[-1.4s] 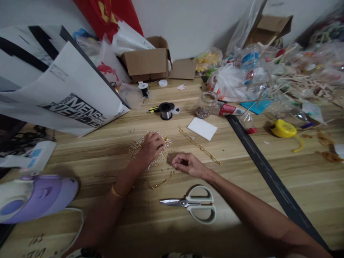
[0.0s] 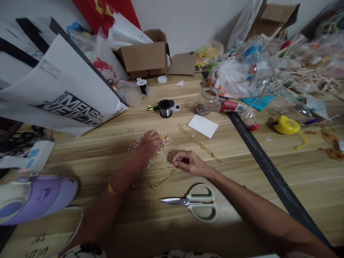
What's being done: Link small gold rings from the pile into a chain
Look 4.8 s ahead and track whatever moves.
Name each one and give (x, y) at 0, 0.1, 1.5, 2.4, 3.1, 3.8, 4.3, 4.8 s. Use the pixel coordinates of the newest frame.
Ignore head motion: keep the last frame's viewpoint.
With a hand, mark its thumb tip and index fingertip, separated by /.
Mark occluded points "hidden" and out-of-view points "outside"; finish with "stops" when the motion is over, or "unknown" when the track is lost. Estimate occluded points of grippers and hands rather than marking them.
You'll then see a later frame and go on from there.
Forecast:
small gold ring: hidden hidden (163, 154) (171, 159) stops
left hand: (163, 144)/(161, 147) (163, 144)/(161, 147) (163, 155)/(162, 155) (172, 162)/(170, 161) stops

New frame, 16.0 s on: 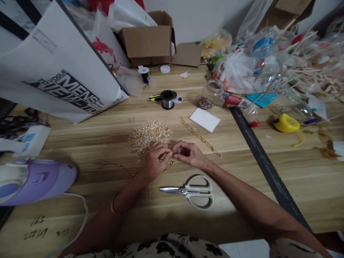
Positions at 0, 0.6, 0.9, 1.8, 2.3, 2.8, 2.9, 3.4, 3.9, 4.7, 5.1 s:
gold beaded chain: (163, 171) (162, 172) (162, 171) (161, 172) (161, 172) (162, 172) (163, 172) (162, 171) (170, 163) (168, 170) (162, 172)
left hand: (173, 153)/(172, 156) (169, 151)/(169, 154) (168, 157)/(169, 159) (166, 156)/(164, 160) (168, 155)/(167, 159) (171, 155)/(172, 156) (171, 155)/(172, 157) (167, 150)/(168, 151) (174, 160)/(177, 158) (177, 162)/(176, 163) (176, 162)/(176, 161)

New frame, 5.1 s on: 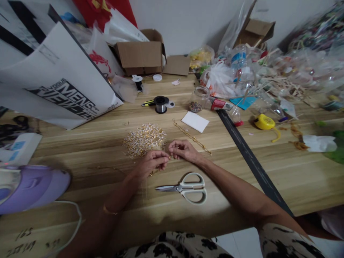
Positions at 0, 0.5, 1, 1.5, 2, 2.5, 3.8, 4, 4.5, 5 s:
left hand: (170, 160)/(170, 160) (170, 159)/(170, 159) (170, 159)/(169, 161) (169, 156)/(168, 162) (167, 153)/(169, 158) (171, 154)/(167, 158) (167, 152)/(165, 155) (166, 151)/(165, 154) (165, 151)/(164, 153) (167, 154)/(166, 156)

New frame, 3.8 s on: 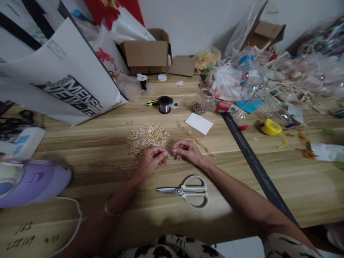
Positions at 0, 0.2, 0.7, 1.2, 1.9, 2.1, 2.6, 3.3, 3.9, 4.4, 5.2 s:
gold beaded chain: (155, 172) (154, 172) (155, 172) (158, 171) (157, 171) (156, 171) (155, 171) (156, 171) (166, 159) (166, 159) (162, 165)
right hand: (173, 151)/(174, 151) (173, 151)/(172, 151) (172, 153)/(172, 153) (173, 157)/(168, 156) (174, 153)/(172, 154) (174, 152)/(171, 153) (173, 151)/(172, 152) (171, 152)/(169, 150) (170, 153)/(170, 153) (169, 154)/(170, 155) (172, 156)/(169, 158)

